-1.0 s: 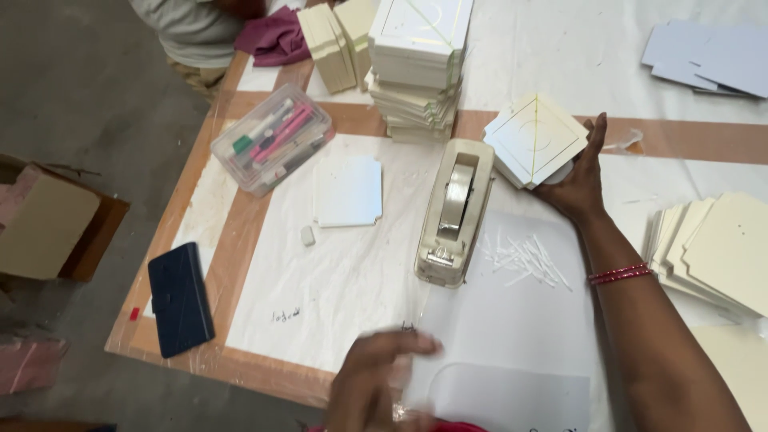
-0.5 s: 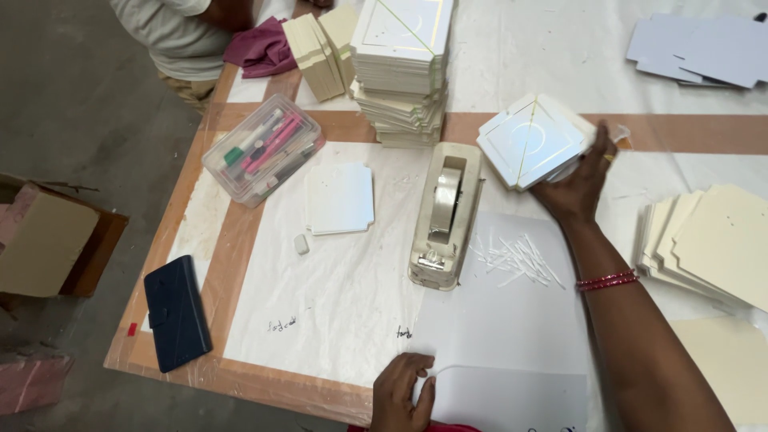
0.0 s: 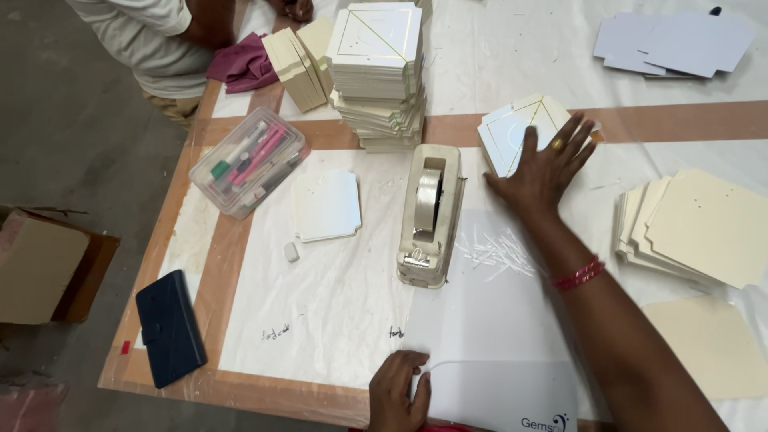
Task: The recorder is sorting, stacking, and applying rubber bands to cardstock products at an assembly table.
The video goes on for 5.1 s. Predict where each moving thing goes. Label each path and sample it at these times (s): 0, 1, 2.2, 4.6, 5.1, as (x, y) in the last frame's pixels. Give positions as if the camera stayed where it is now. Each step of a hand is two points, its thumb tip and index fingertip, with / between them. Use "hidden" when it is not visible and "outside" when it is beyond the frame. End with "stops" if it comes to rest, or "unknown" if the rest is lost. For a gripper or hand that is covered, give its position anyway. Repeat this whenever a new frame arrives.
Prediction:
banded stack of gold-printed cards: (524, 136) (533, 115) stops
left hand: (424, 374)/(424, 358) (322, 252)/(334, 235) (269, 199)/(292, 186) unknown
right hand: (485, 178)/(539, 121) (512, 309)/(517, 275) (565, 424)/(565, 413) (522, 407)/(520, 400) unknown

